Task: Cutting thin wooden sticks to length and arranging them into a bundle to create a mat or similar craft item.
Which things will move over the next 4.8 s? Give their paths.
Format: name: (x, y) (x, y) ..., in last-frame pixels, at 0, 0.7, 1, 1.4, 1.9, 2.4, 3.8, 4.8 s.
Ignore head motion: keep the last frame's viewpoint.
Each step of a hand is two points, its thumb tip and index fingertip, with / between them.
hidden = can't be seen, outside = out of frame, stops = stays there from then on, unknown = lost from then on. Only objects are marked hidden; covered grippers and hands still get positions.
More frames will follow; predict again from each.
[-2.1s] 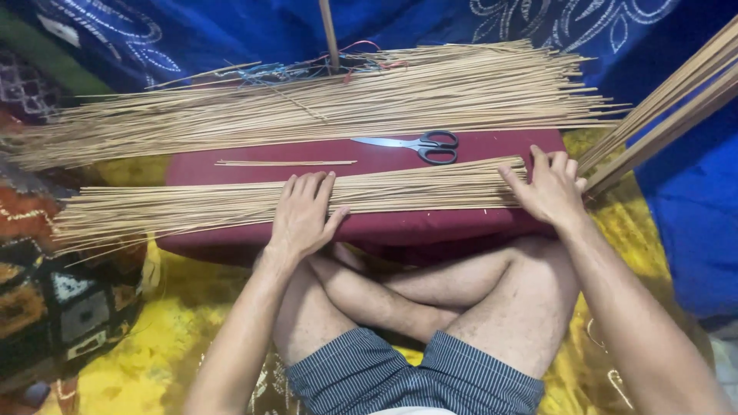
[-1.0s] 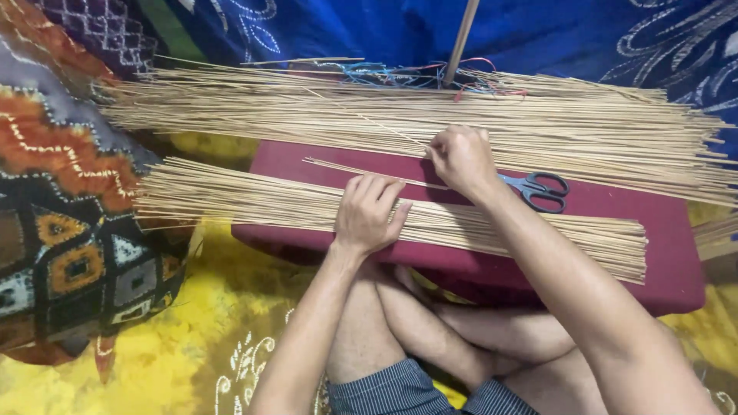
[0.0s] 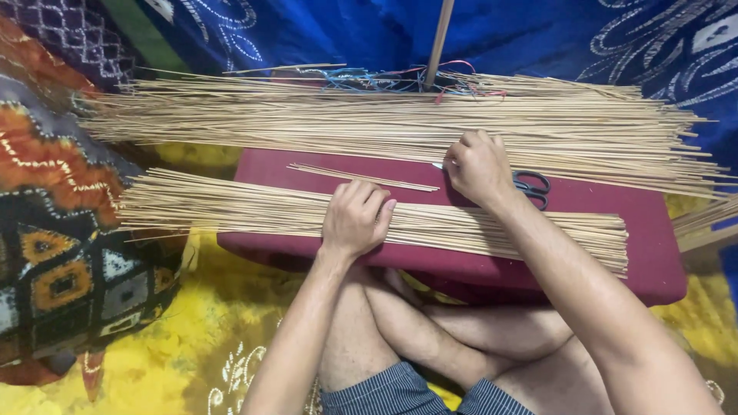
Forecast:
few long thin wooden sticks: hidden hidden (411, 164) (360, 185) (385, 204) (450, 244) (365, 220) (361, 222)
long thin wooden stick: hidden hidden hidden (426, 188) (454, 206) stops
left hand: (391, 200)/(386, 196) (391, 202)/(387, 203) (389, 205)/(383, 210) (425, 238)/(419, 236) (474, 279)/(466, 273) (440, 248)/(438, 242) (433, 216)/(433, 217) (420, 223)/(418, 214)
right hand: (450, 164)/(453, 159) (452, 158)/(456, 155) (469, 161)/(470, 161) (489, 187)/(476, 183) (468, 198)/(452, 205) (471, 246)/(471, 246) (620, 242)/(617, 237) (605, 237)/(610, 235)

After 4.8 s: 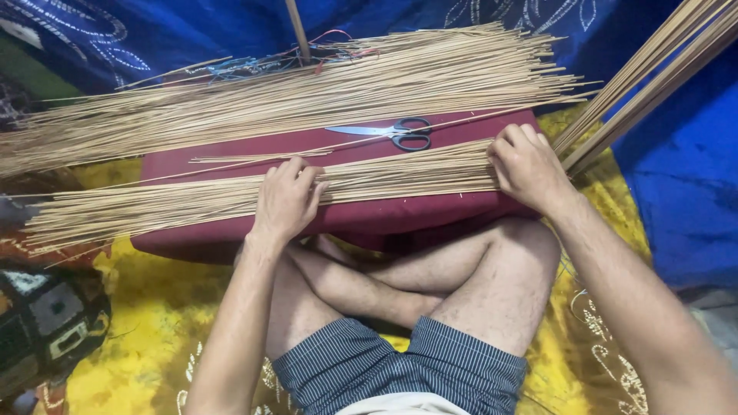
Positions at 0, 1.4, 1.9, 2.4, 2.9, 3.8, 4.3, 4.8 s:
few long thin wooden sticks: (271, 193) (276, 203) (329, 200) (369, 210) (404, 214) (420, 220) (413, 224) (377, 212)
left hand: (326, 182)/(321, 174) (344, 198)/(337, 204) (378, 206)/(363, 202) (381, 212)/(379, 213) (352, 207)/(349, 207) (355, 217)/(350, 213) (331, 184)/(337, 176) (330, 187)/(338, 183)
right hand: (493, 159)/(496, 155) (510, 164)/(544, 135) (450, 207)/(438, 200) (417, 220)/(410, 217) (419, 225)/(412, 217) (411, 216)/(400, 214) (407, 217)/(396, 217) (415, 141)/(415, 137)

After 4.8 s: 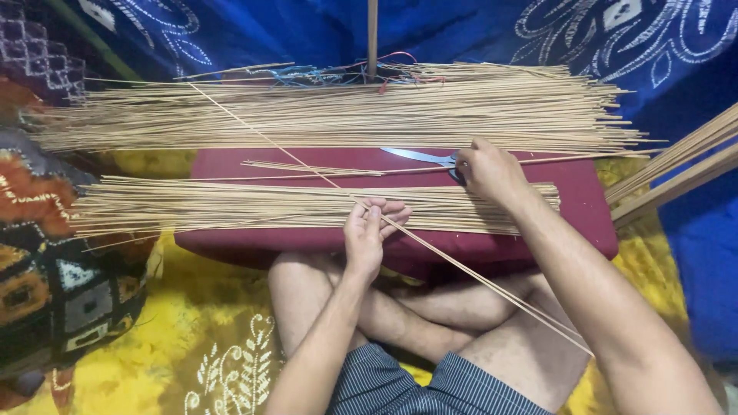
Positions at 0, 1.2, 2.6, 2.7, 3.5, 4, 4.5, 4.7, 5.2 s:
black-handled scissors: (444, 163) (454, 181) (398, 193) (398, 191) (403, 192) (434, 149) (431, 157) stops
few long thin wooden sticks: (417, 239) (429, 245) (435, 252) (435, 252) (437, 261) (494, 310) (492, 308) (492, 303) (497, 254)
long thin wooden stick: (394, 172) (403, 111) (403, 111) (403, 111) (403, 111) (403, 111) (403, 111) (403, 111) hidden
left hand: (373, 206)/(380, 202) (379, 204)/(387, 197) (386, 207)/(398, 201) (386, 207)/(398, 202) (389, 208)/(402, 206) (387, 209)/(400, 203) (379, 206)/(392, 200) (369, 203)/(380, 197) (271, 203)/(277, 196)
right hand: (462, 170)/(462, 166) (467, 212)/(482, 188) (432, 192)/(439, 183) (430, 194)/(437, 182) (435, 201)/(441, 184) (454, 172)/(463, 151) (434, 183)/(434, 176) (422, 235)/(418, 229) (464, 250)/(468, 262)

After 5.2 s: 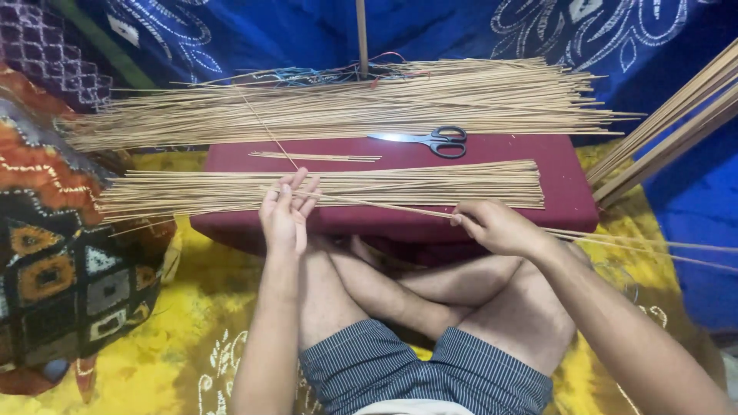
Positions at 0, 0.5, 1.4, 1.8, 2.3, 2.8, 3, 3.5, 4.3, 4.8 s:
few long thin wooden sticks: (490, 221) (482, 215) (361, 203) (330, 206) (322, 205) (319, 203) (308, 203) (292, 174) (302, 202) (299, 212)
left hand: (283, 187)/(288, 180) (398, 233)/(389, 237) (365, 217)/(366, 204) (363, 212)/(363, 205) (354, 214)/(352, 197) (349, 206)/(347, 203) (343, 203)/(347, 196) (342, 173)/(341, 173) (401, 197)/(397, 190) (397, 207)/(383, 203)
right hand: (459, 219)/(464, 231) (452, 216)/(447, 216) (478, 212)/(472, 208) (482, 202)/(485, 203) (478, 208)/(476, 206) (478, 208)/(476, 205) (480, 206)/(477, 201) (483, 196)/(482, 169) (479, 201)/(477, 172) (531, 191)/(527, 184)

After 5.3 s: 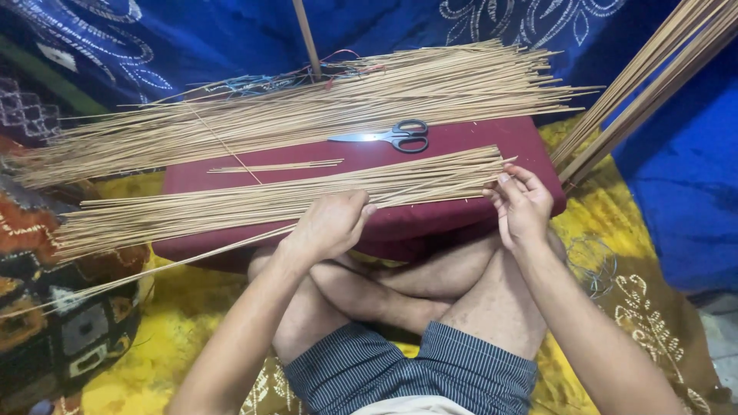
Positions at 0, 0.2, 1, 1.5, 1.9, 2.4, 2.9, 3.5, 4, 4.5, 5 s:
few long thin wooden sticks: (271, 234) (273, 237) (292, 246) (291, 251) (292, 250) (278, 253) (304, 203) (282, 205) hidden hidden hidden
left hand: (370, 208)/(360, 210) (373, 210)/(367, 214) (366, 216)/(363, 236) (369, 220)/(359, 250) (377, 221)/(360, 246) (390, 236)/(373, 248) (365, 198)/(363, 185) (326, 192)/(331, 189) (330, 198)/(328, 184) (339, 203)/(328, 174) (340, 205)/(334, 179)
right hand: (503, 176)/(510, 167) (508, 175)/(517, 157) (509, 175)/(521, 157) (506, 179)/(520, 157) (512, 179)/(523, 160) (482, 200)/(494, 170) (483, 192)/(475, 182) (450, 177)/(449, 175) (454, 175)/(456, 160) (467, 198)/(502, 159) (474, 194)/(506, 162)

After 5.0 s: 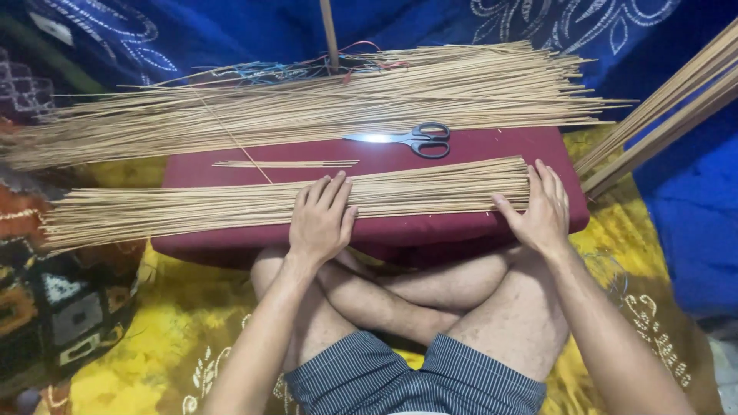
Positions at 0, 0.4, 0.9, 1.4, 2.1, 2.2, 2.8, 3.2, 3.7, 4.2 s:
thin wooden stick offcut: (233, 138) (233, 138) (217, 131) (241, 156) (271, 162) (271, 161) hidden hidden hidden hidden
left hand: (357, 207)/(351, 179) (338, 200)/(330, 172) (250, 185)/(251, 178) (249, 183)/(253, 184) (251, 185)/(256, 186) (250, 185)/(255, 185) (251, 185)/(255, 184) (252, 187)/(256, 186) (263, 180)/(263, 175) (293, 175)/(293, 169)
right hand: (495, 202)/(530, 170) (419, 184)/(432, 156) (271, 179)/(284, 180) (301, 162)/(308, 158) (328, 177)/(334, 161) (324, 176)/(328, 162) (321, 167)/(322, 164) (317, 166)/(322, 165) (379, 95)/(380, 91) (394, 100)/(396, 96)

